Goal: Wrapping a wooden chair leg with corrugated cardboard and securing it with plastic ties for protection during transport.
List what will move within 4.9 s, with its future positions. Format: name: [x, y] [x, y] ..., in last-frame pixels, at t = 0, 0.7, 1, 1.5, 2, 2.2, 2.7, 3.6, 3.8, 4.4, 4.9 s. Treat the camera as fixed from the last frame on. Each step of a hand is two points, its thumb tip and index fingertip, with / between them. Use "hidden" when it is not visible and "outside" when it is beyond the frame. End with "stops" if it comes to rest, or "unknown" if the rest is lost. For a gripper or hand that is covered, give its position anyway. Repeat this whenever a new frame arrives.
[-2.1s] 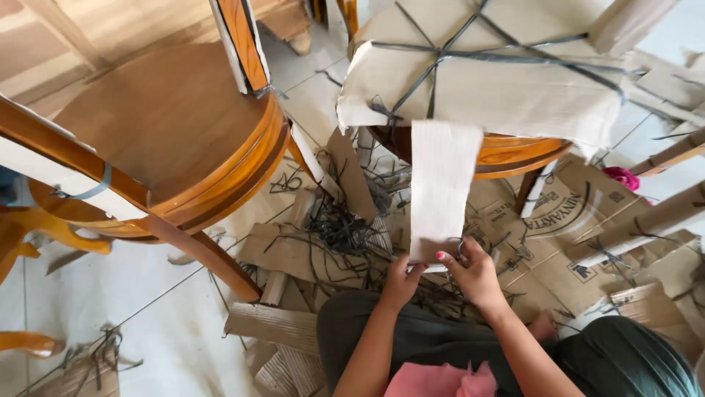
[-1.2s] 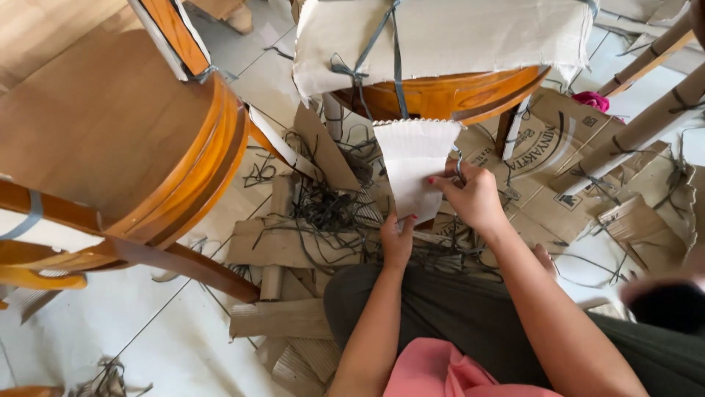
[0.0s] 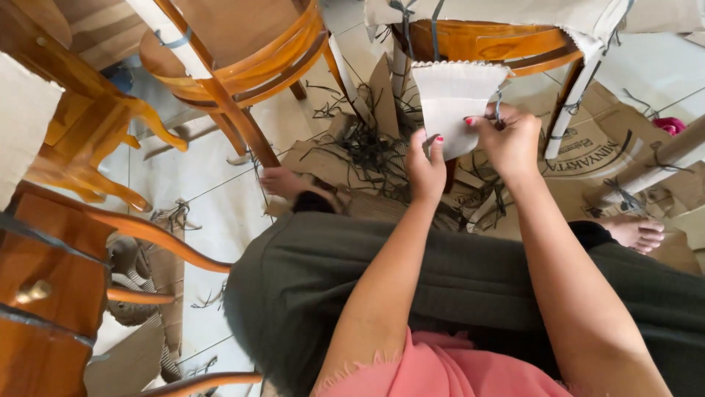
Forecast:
corrugated cardboard strip: [454, 107] [468, 124] [468, 136] [453, 147] [454, 154] [460, 163] [485, 160] [499, 132] [494, 142] [485, 142] [485, 143]
dark grey plastic tie: [498, 110] [500, 135] [499, 148] [483, 148] [480, 156] [486, 162] [529, 149] [532, 145] [526, 149] [506, 150] [540, 134]
left hand: [440, 139]/[428, 131] [445, 145]/[437, 140] [454, 158]/[445, 155] [458, 163]/[447, 147] [461, 172]/[452, 160] [472, 178]/[459, 166] [486, 168]/[451, 158] [493, 119]/[497, 91] [480, 144]/[497, 111] [471, 127]/[483, 114] [469, 119]/[466, 117]
right hand: [471, 118]/[478, 114] [473, 137]/[483, 137] [477, 148]/[487, 150] [467, 145]/[476, 145] [464, 159]/[477, 160] [471, 166]/[483, 170] [495, 150]/[514, 161] [499, 143]/[512, 108] [512, 144]/[508, 118] [512, 136]/[498, 123] [495, 126]/[510, 130]

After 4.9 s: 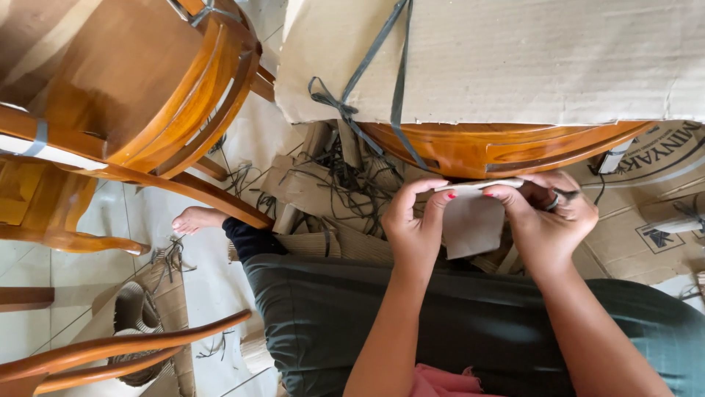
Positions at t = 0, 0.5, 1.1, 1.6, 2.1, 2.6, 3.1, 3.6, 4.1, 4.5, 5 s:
corrugated cardboard strip: [474, 216] [473, 213] [475, 212] [475, 207] [472, 227] [474, 238] [474, 235] [464, 214] [463, 204] [468, 202] [478, 212]
dark grey plastic tie: [560, 197] [519, 211] [521, 212] [523, 212] [518, 237] [510, 253] [518, 230] [528, 196] [507, 215] [490, 229] [544, 223]
left hand: [445, 189]/[442, 183] [449, 181]/[429, 180] [462, 200]/[429, 174] [476, 201]/[428, 163] [444, 222]/[433, 202] [446, 223]/[456, 204] [454, 216]/[463, 216] [434, 187]/[431, 178] [441, 193]/[437, 173] [470, 199]/[438, 170] [475, 201]/[428, 174]
right hand: [490, 182]/[514, 187] [498, 175]/[508, 183] [481, 185]/[481, 165] [488, 206]/[505, 174] [487, 219]/[521, 196] [497, 215]/[490, 200] [511, 213]/[494, 210] [496, 185]/[517, 187] [483, 191]/[490, 182] [513, 219]/[487, 200] [563, 212]/[533, 202]

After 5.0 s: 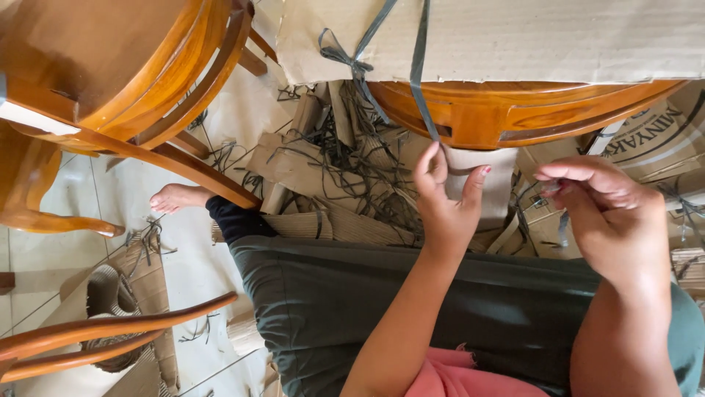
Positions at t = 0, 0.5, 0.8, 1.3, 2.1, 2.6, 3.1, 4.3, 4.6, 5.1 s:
corrugated cardboard strip: [488, 185] [482, 185] [482, 190] [484, 187] [466, 184] [468, 187] [469, 187] [460, 188] [467, 178] [472, 194]
dark grey plastic tie: [554, 196] [479, 176] [486, 179] [614, 161] [452, 174] [431, 158] hidden [434, 193] [458, 170] [494, 164]
left hand: [485, 174]/[437, 146] [471, 175]/[483, 170] [445, 168]/[458, 164] [480, 172]/[465, 169] [453, 167]/[433, 159] [441, 157]/[440, 112] [441, 141]/[445, 138] [421, 225]/[423, 240] [478, 201]/[498, 188] [482, 191]/[503, 171]
right hand: [573, 186]/[545, 175] [486, 183]/[495, 170] [512, 195]/[509, 182] [613, 178]/[617, 194] [460, 167]/[503, 129] [447, 169]/[473, 136] [456, 168]/[468, 146] [441, 159]/[515, 122] [490, 157]/[502, 148] [519, 180]/[511, 182]

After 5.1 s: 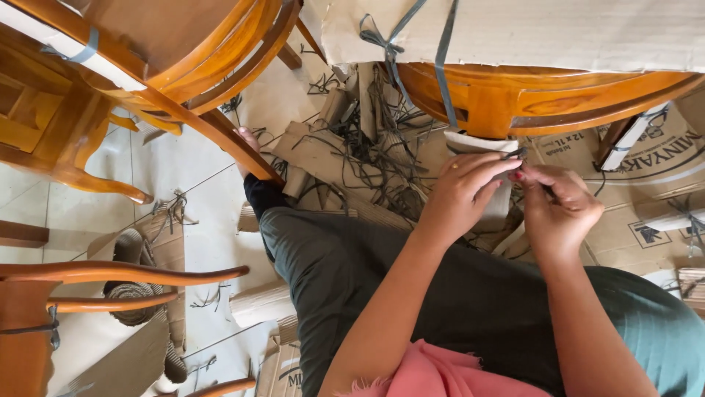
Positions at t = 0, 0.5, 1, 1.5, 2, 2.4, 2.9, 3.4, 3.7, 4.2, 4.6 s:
dark grey plastic tie: [509, 156] [517, 164] [504, 163] [488, 159] [478, 165] [482, 167] [485, 160] [494, 163] [498, 163] [512, 156] [509, 160]
left hand: [495, 182]/[517, 162] [504, 176]/[514, 170] [491, 170]/[498, 159] [482, 151]/[483, 134] [478, 173]/[479, 176] [460, 171]/[473, 177] [456, 166]/[464, 174] [468, 163]/[480, 170] [486, 173]/[490, 169] [476, 161]/[487, 163] [473, 158]/[484, 160]
right hand: [531, 173]/[523, 172] [522, 179]/[519, 176] [536, 166]/[514, 169] [503, 164]/[490, 164] [500, 167]/[484, 170] [505, 172]/[503, 175] [527, 161]/[523, 175] [525, 160]/[514, 172] [525, 166]/[519, 175] [502, 191]/[488, 203] [509, 174]/[525, 156]

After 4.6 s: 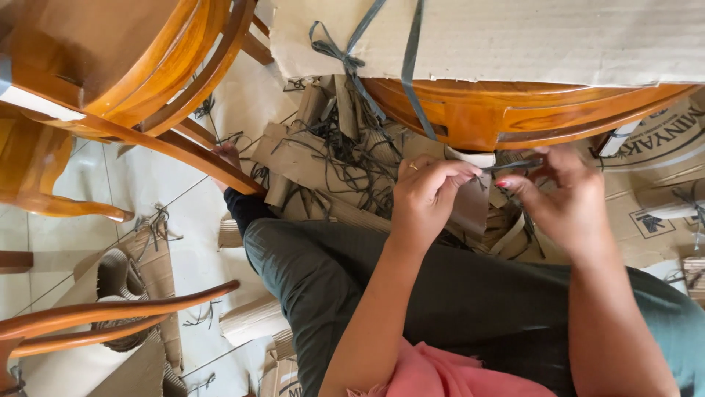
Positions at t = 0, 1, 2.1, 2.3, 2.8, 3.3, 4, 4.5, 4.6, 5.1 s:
dark grey plastic tie: [501, 168] [484, 162] [480, 159] [476, 163] [478, 174] [475, 178] [476, 181] [477, 177] stops
left hand: [461, 169]/[473, 172] [466, 169]/[456, 170] [473, 177]/[455, 147] [472, 181]/[448, 139] [469, 181]/[457, 147] [479, 195]/[436, 149] [470, 199]/[443, 181] [459, 187]/[437, 182] [457, 189]/[432, 177] [452, 285]/[463, 285]
right hand: [502, 182]/[518, 160] [491, 183]/[483, 189] [488, 170]/[486, 170] [482, 172]/[485, 168] [498, 174]/[484, 175] [490, 184]/[485, 184] [493, 190]/[489, 185] [517, 174]/[515, 193] [522, 165]/[537, 162] [512, 208]/[516, 201]

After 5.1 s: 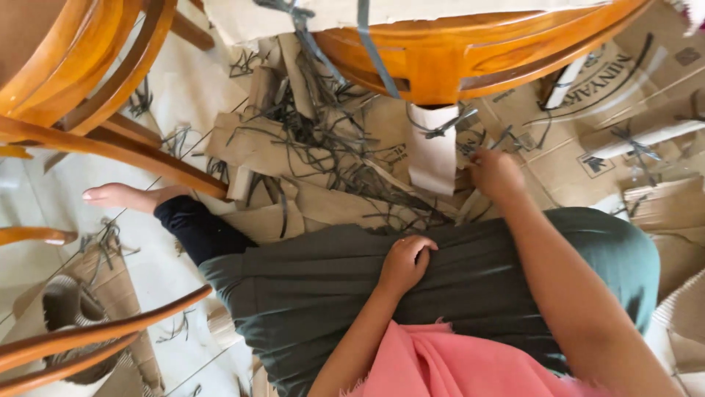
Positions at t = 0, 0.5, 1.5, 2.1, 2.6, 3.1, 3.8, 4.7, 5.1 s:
dark grey plastic tie: [496, 143] [493, 141] [507, 160] [476, 204] [494, 152] [479, 173] [497, 119] [395, 165] [469, 160]
left hand: [425, 248]/[436, 246] [440, 243]/[453, 245] [486, 180]/[485, 171] [479, 185]/[485, 180] [456, 175]/[471, 178] [461, 179]/[476, 188] [448, 151]/[414, 128] [389, 148]/[394, 135] [403, 165]/[409, 167]
right hand: [472, 167]/[474, 160] [456, 151]/[458, 147] [534, 145]/[531, 155] [501, 192]/[480, 180] [539, 150]/[530, 158] [487, 189]/[466, 155] [512, 115]/[503, 114] [462, 136]/[462, 147] [456, 162]/[453, 154]

